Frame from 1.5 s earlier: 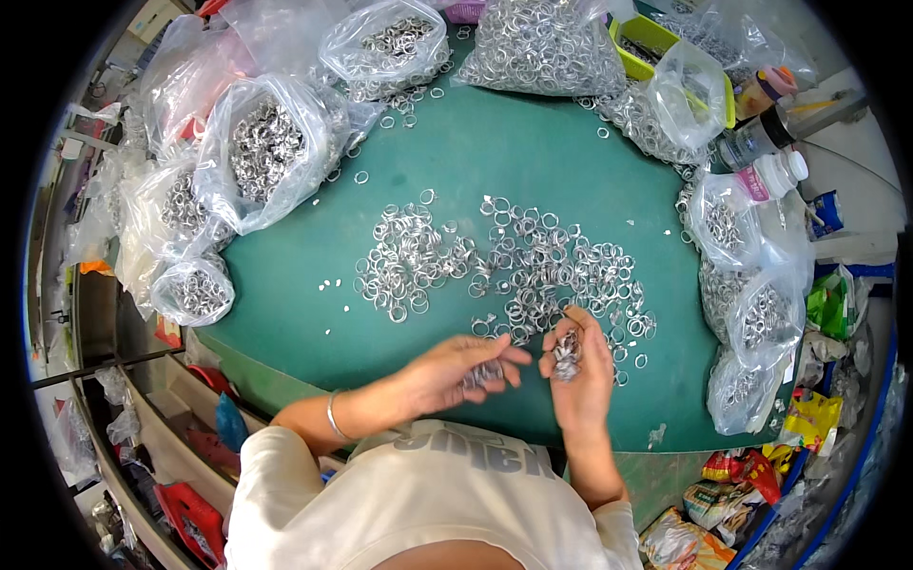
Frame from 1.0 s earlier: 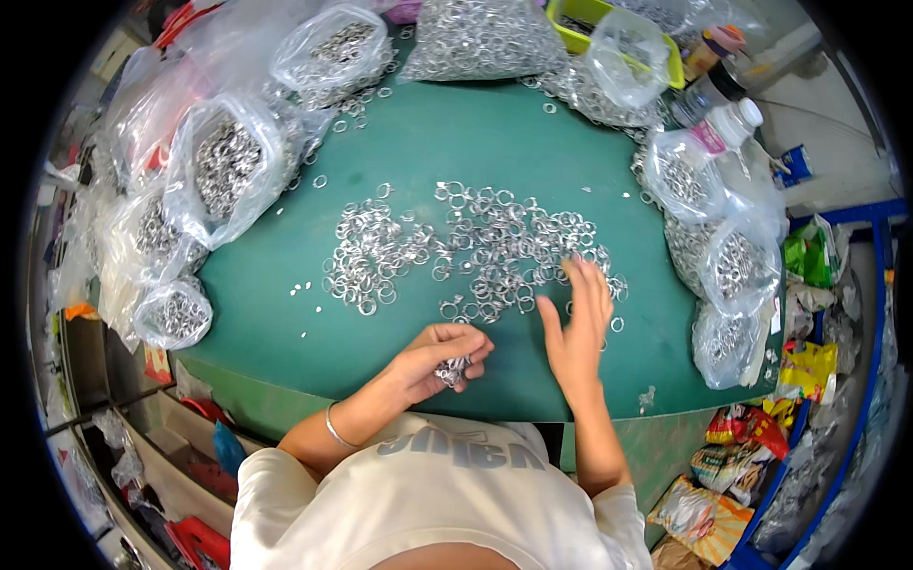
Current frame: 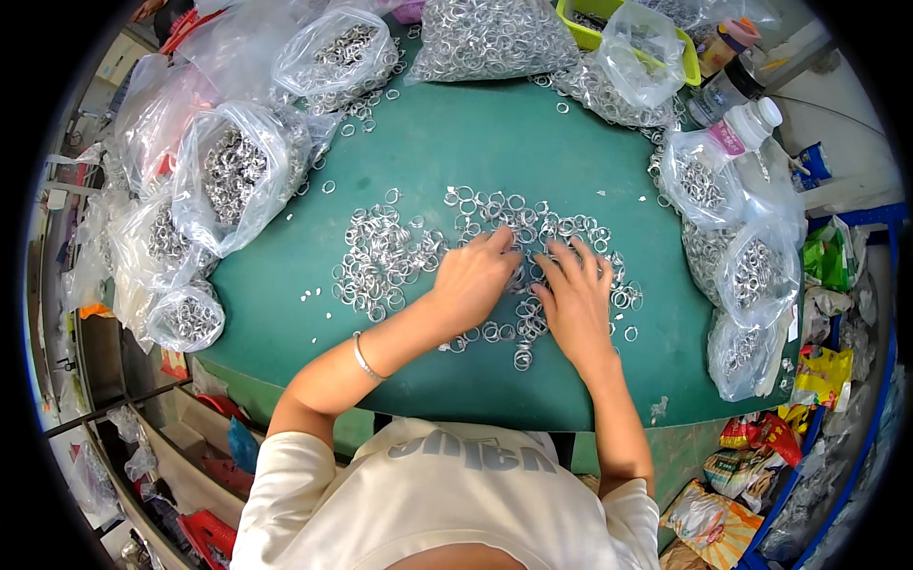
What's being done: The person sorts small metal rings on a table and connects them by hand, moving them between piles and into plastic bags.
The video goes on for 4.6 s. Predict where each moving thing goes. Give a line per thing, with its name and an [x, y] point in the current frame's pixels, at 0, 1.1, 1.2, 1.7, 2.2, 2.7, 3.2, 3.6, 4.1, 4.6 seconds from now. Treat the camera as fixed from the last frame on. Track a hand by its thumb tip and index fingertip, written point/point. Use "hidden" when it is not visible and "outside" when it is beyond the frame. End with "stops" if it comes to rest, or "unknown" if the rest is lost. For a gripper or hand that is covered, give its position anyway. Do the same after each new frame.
handful of silver rings: hidden hidden hidden hidden [373, 355] [388, 350] [295, 315] [314, 323] [345, 337] hidden
left hand: [501, 270]/[511, 257] [411, 243]/[415, 229] [364, 256]/[369, 246] [401, 269]/[386, 263] [379, 341]/[387, 346] [381, 316]/[399, 305] [308, 295]/[302, 280] [279, 247]/[272, 250] [331, 292]/[348, 304] [236, 178]/[226, 150]
right hand: [545, 287]/[548, 260] [523, 305]/[522, 284] [514, 314]/[511, 290] [446, 268]/[436, 248] [428, 316]/[423, 302] [392, 345]/[371, 307] [384, 232]/[367, 214] [399, 279]/[389, 254] [359, 328]/[341, 308] [477, 320]/[471, 288]

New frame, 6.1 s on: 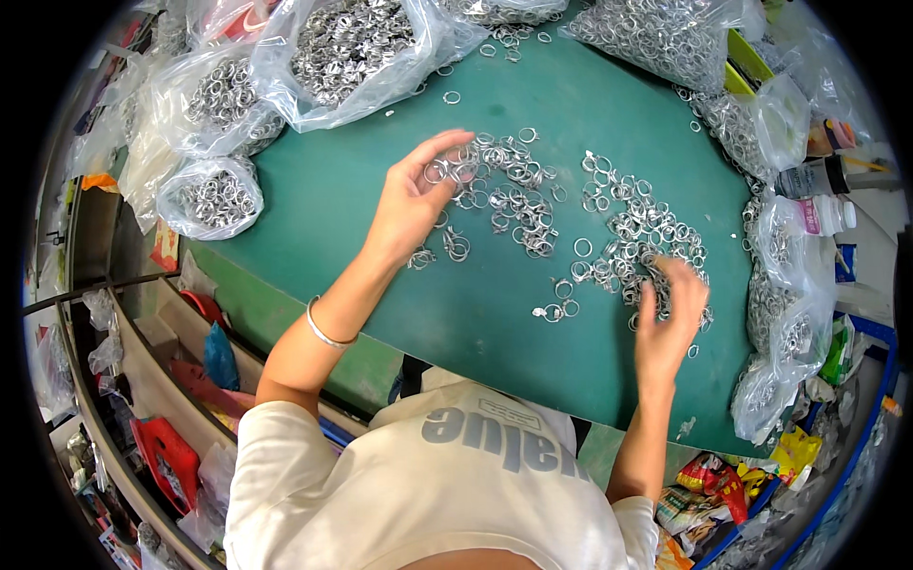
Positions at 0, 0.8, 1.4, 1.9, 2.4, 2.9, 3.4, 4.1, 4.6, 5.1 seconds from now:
silver metal ring: hidden hidden hidden [615, 313] [613, 357] [691, 378] [701, 387] [714, 387] stops
silver metal ring: hidden hidden hidden hidden hidden hidden hidden [629, 320] [639, 373] [709, 399]
left hand: [456, 187]/[473, 141] [520, 299]/[532, 276] [535, 298]/[556, 276] [595, 298]/[608, 282] [580, 363]/[611, 345] [615, 394]/[648, 376] [617, 396]/[642, 385] [586, 341]/[604, 313] [558, 364]/[577, 335] [425, 293]/[434, 284]
right hand: [645, 285]/[655, 260] [608, 333]/[620, 314] [615, 361]/[618, 339] [615, 340]/[614, 320] [631, 380]/[646, 362] [677, 376]/[695, 361] [692, 389]/[711, 377] [619, 333]/[632, 306] [633, 374]/[640, 364] [702, 405]/[709, 398]

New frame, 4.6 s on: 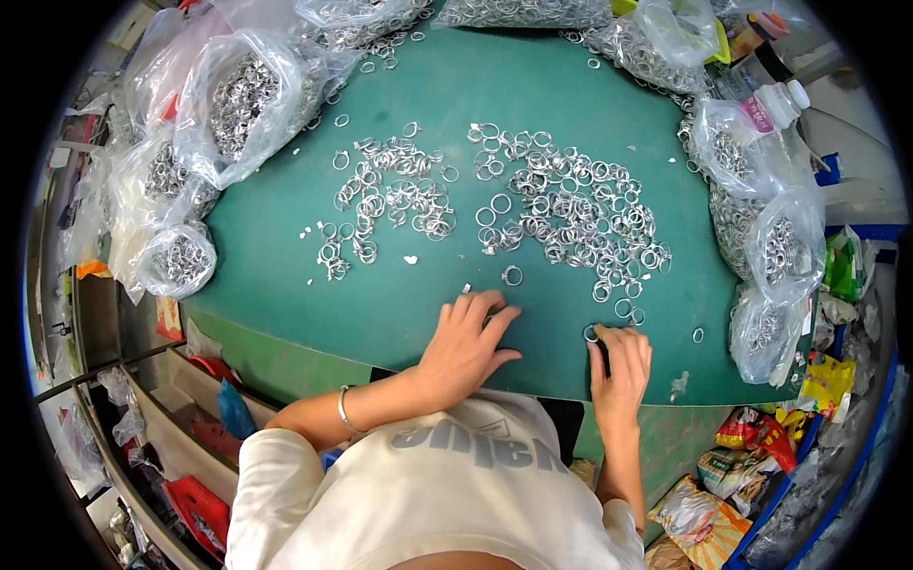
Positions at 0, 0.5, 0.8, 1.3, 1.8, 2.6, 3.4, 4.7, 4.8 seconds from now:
silver metal ring: [591, 333] [699, 349] stops
left hand: [506, 344]/[513, 309] [362, 302]/[366, 291] [291, 286]/[291, 275] [522, 291]/[549, 243] [470, 232]/[487, 204] [524, 311]/[544, 296] [496, 280]/[519, 257] [308, 286]/[290, 271] [293, 281]/[275, 267]
right hand: [598, 339]/[600, 326] [698, 357]/[704, 347] [654, 306]/[664, 275] [580, 305]/[579, 288] [559, 294]/[561, 269] [605, 264]/[611, 246] [611, 276]/[611, 255] [528, 328]/[516, 300] [517, 328]/[503, 300]

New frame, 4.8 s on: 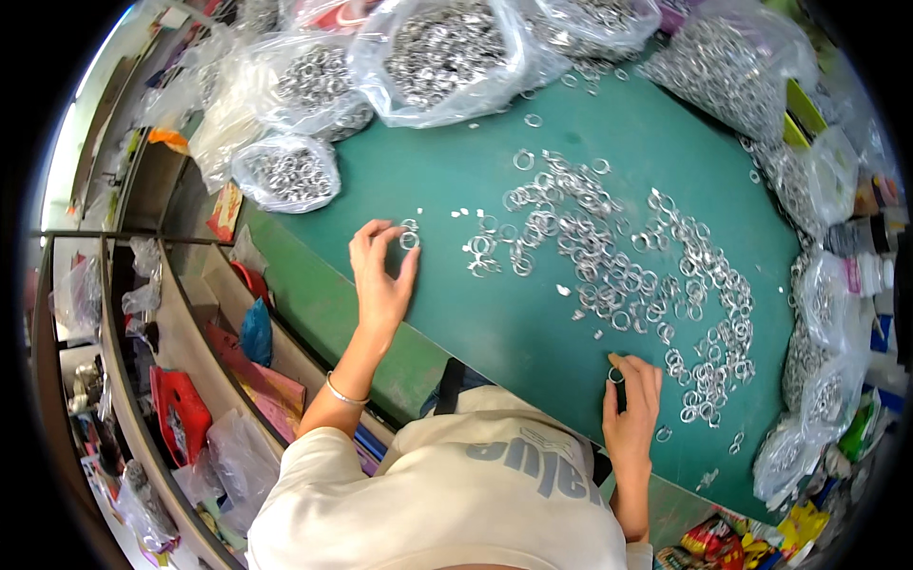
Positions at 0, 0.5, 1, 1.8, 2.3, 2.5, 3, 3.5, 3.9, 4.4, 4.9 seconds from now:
silver metal ring: [409, 241] [395, 235] [380, 230] stops
silver metal ring: [616, 375] [603, 361] stops
left hand: [415, 251]/[404, 230] [418, 211]/[406, 180] [484, 280]/[487, 237] [487, 253]/[508, 226] [505, 280]/[516, 257] [483, 253]/[490, 235] [471, 180]/[484, 152] [542, 230]/[558, 206] [550, 256]/[573, 231] [545, 193]/[566, 162] [560, 223]/[567, 200]
right hand: [614, 383]/[617, 357] [607, 364]/[626, 332] [621, 291]/[618, 267] [581, 255]/[576, 234] [580, 263]/[580, 240] [561, 216]/[567, 165] [595, 195]/[601, 167] [626, 283]/[629, 261] [636, 267]/[648, 245] [644, 228]/[646, 205] [661, 236]/[658, 223]

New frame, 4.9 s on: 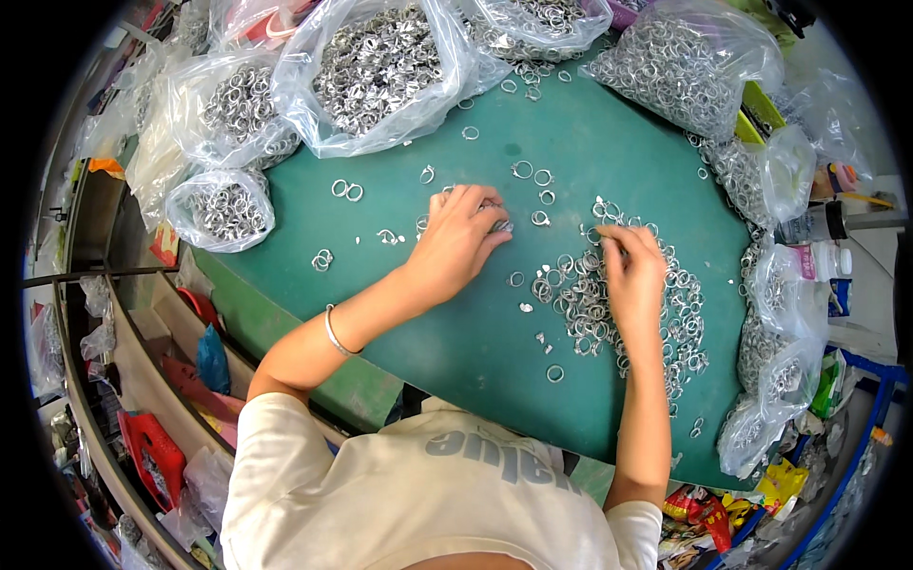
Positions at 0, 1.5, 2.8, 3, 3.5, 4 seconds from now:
silver ring with ornament: hidden [552, 290] [540, 310] [524, 288] [545, 361] hidden
few silver rings: hidden hidden [591, 324] [591, 300] hidden hidden
left hand: [501, 239]/[507, 216] [536, 308]/[552, 279] [528, 311]/[539, 307] [512, 287]/[520, 282] [543, 340]/[563, 341] [603, 340]/[624, 320]
right hand: [606, 244]/[603, 231] [546, 296]/[542, 284] [566, 324]/[580, 309] [576, 303]/[583, 288] [556, 371]/[568, 349] [644, 372]/[653, 360]

